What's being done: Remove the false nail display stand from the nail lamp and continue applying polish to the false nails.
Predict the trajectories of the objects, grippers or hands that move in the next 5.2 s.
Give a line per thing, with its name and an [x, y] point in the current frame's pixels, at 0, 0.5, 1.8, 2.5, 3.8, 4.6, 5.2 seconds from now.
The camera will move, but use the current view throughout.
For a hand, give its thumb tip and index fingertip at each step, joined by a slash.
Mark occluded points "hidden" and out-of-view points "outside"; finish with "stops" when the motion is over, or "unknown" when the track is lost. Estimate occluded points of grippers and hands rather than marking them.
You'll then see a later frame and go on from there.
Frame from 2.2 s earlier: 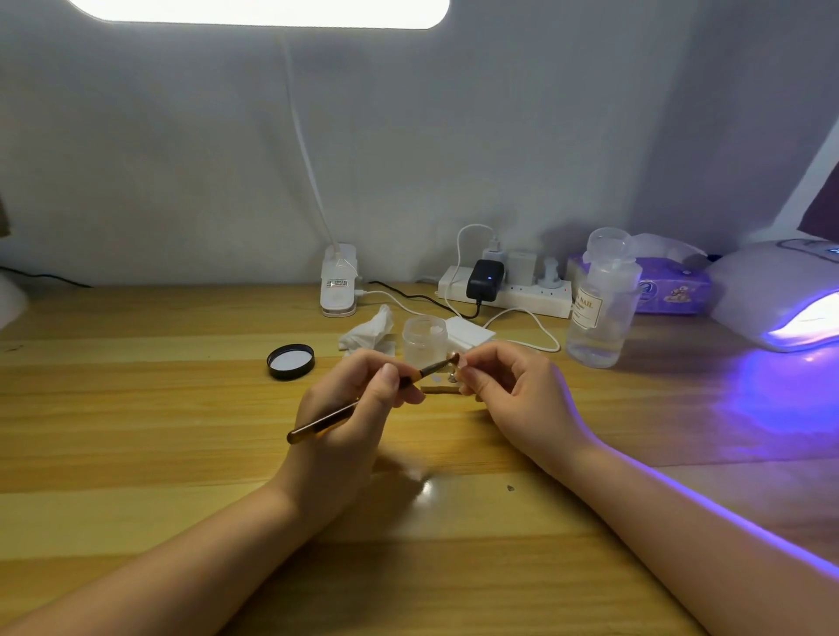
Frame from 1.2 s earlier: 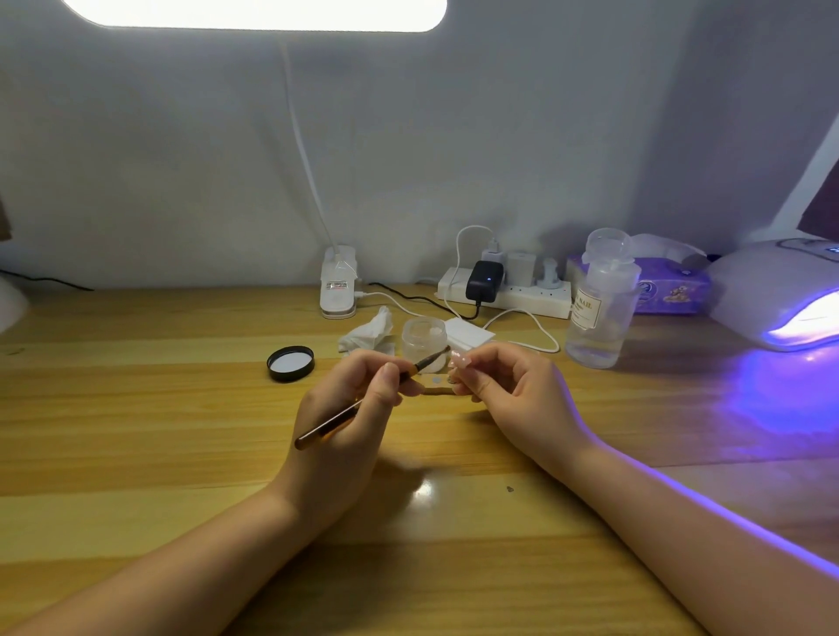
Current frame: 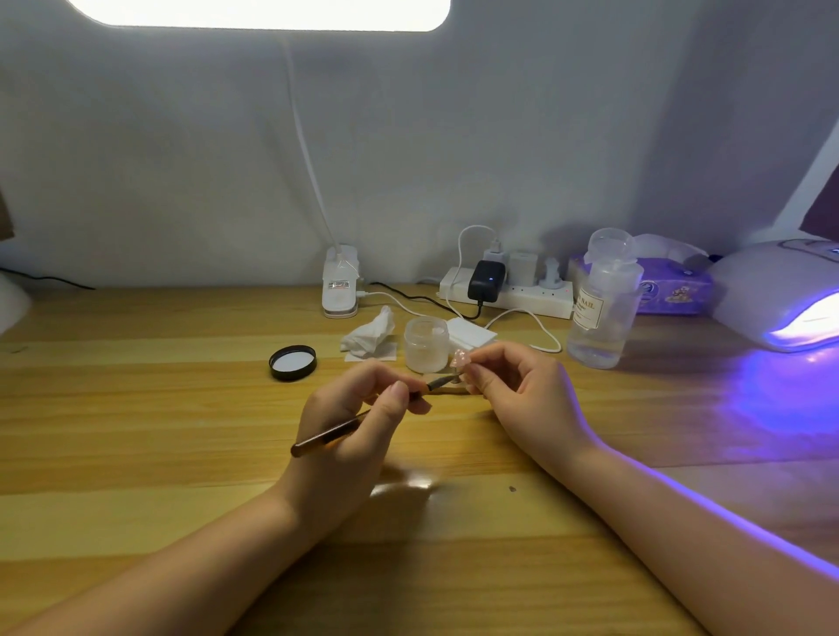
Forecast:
left hand: [404, 383]/[425, 382] [406, 382]/[426, 382] [401, 374]/[426, 375] [401, 380]/[424, 378] [417, 380]/[434, 363] [413, 389]/[433, 386] [403, 381]/[426, 382]

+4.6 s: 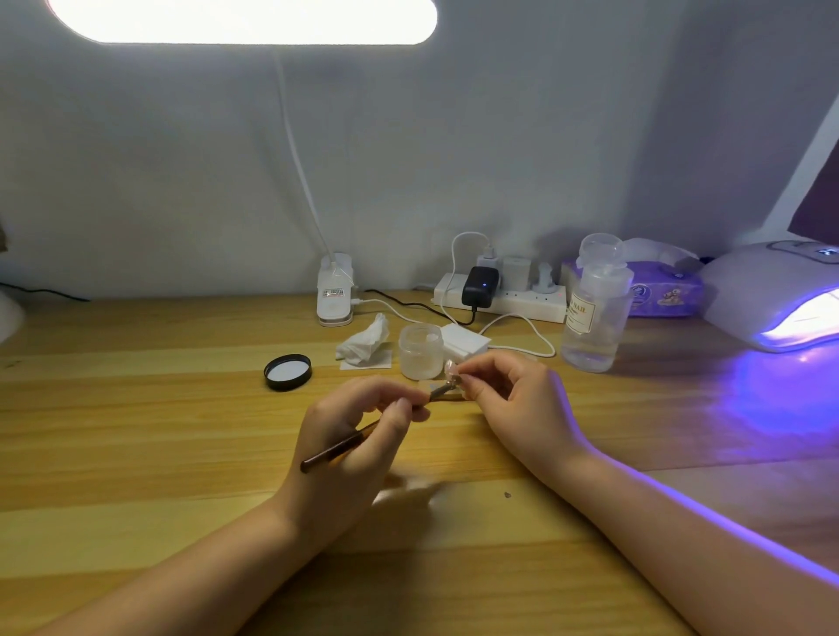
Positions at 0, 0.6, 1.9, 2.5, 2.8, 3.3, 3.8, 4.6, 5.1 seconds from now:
brown nail art brush: [379, 425] [372, 420] [378, 407] [381, 413] [372, 425] [375, 416] [384, 411] [375, 414] [370, 399]
left hand: [406, 397]/[426, 394] [396, 390]/[420, 390] [400, 386]/[419, 373] [406, 388]/[424, 375] [395, 392]/[418, 394] [397, 385]/[422, 384] [411, 390]/[427, 373] [401, 385]/[426, 384] [386, 374]/[411, 370]

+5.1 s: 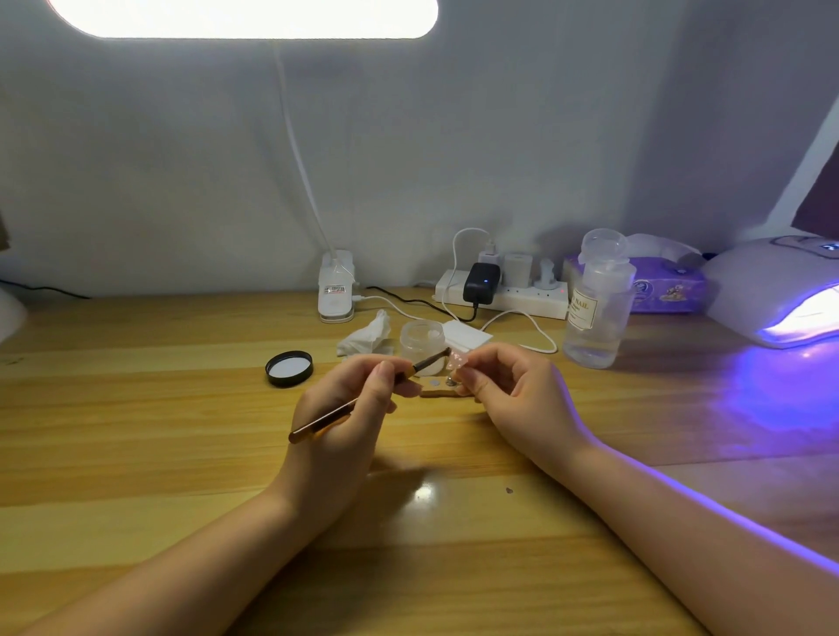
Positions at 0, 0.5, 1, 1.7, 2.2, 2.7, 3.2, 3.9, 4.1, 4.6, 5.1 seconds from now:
brown nail art brush: [371, 395] [379, 407] [379, 375] [406, 372] [390, 410] [376, 417] [372, 412] [379, 400] [379, 409] [383, 408] [389, 412]
left hand: [387, 370]/[412, 366] [398, 377]/[427, 377] [413, 359]/[418, 356] [448, 413]/[434, 342] [418, 392]/[426, 367] [403, 390]/[421, 386] [396, 384]/[417, 382] [400, 378]/[417, 369] [402, 384]/[422, 379] [407, 387]/[424, 373] [415, 394]/[432, 378]

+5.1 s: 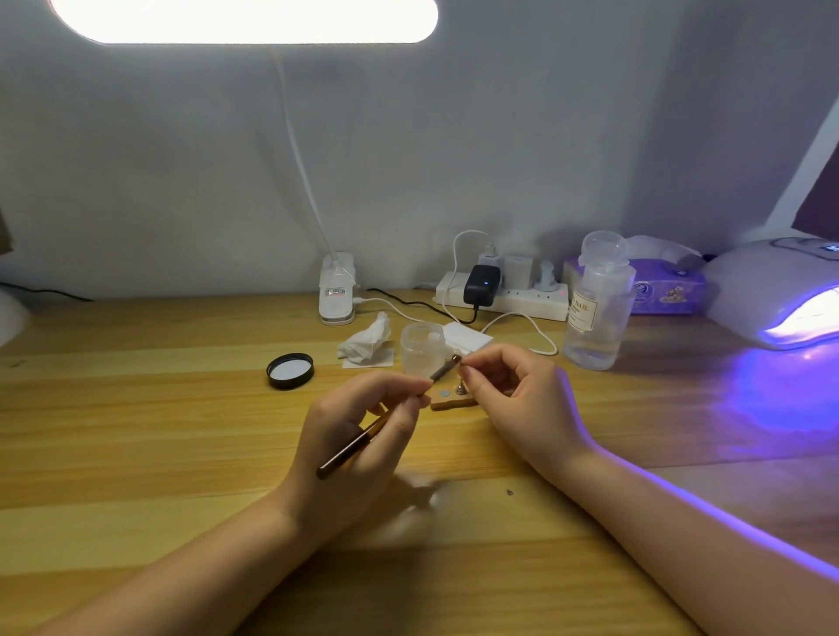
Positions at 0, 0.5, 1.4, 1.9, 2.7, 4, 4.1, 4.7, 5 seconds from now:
brown nail art brush: [389, 414] [399, 396] [417, 398] [407, 397] [411, 401] [392, 424] [388, 425] [385, 416] [386, 404]
false nail on metal holder: [461, 365] [467, 359] [448, 388] stops
false nail on metal holder: [460, 386] [460, 386] [460, 386] [466, 385] [465, 380] [464, 367] stops
left hand: [416, 396]/[432, 380] [429, 401]/[436, 375] [437, 438]/[444, 366] [440, 427]/[437, 366] [442, 425]/[443, 371] [413, 400]/[433, 394] [406, 398]/[426, 393] [404, 390]/[427, 387] [402, 385]/[424, 373]
right hand: [463, 371]/[458, 363] [467, 369]/[466, 363] [446, 389]/[444, 393] [473, 392]/[480, 399] [456, 377]/[460, 378] [469, 377]/[457, 365] stops

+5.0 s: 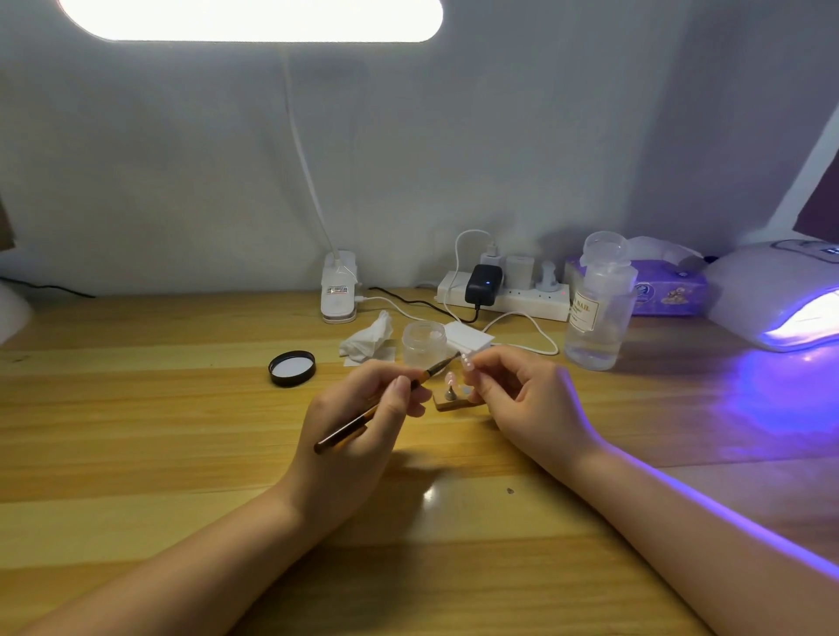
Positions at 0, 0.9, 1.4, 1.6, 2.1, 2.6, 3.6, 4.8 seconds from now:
brown nail art brush: [388, 401] [391, 403] [385, 404] [386, 399] [390, 420] [390, 421] [405, 410] [383, 392]
left hand: [404, 383]/[425, 371] [410, 387]/[431, 369] [398, 380]/[424, 377] [398, 378]/[423, 370] [411, 395]/[433, 387] [411, 395]/[434, 387] [428, 396]/[449, 390] [405, 372]/[420, 362]

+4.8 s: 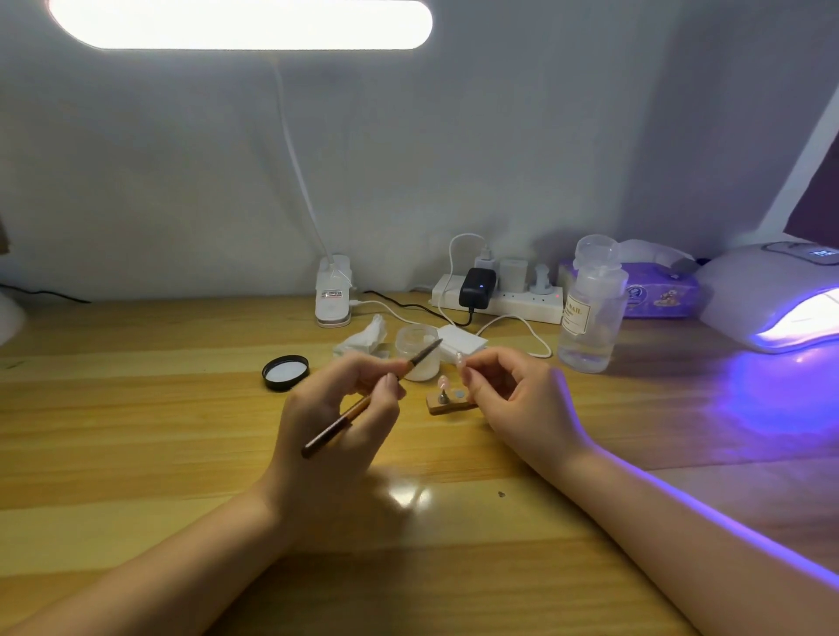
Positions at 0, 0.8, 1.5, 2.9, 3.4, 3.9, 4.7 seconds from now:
brown nail art brush: [374, 396] [403, 306] [396, 299] [380, 301] [394, 301] [366, 293] [383, 419]
left hand: [396, 377]/[411, 366] [413, 300]/[409, 320] [399, 286]/[407, 300] [384, 294]/[396, 306] [400, 286]/[404, 300] [387, 280]/[396, 288] [409, 401]/[423, 378]
right hand: [466, 374]/[458, 365] [454, 383]/[450, 377] [453, 382]/[448, 375] [452, 383]/[446, 376] [452, 384]/[446, 375] [452, 384]/[447, 378] [457, 379]/[452, 365]

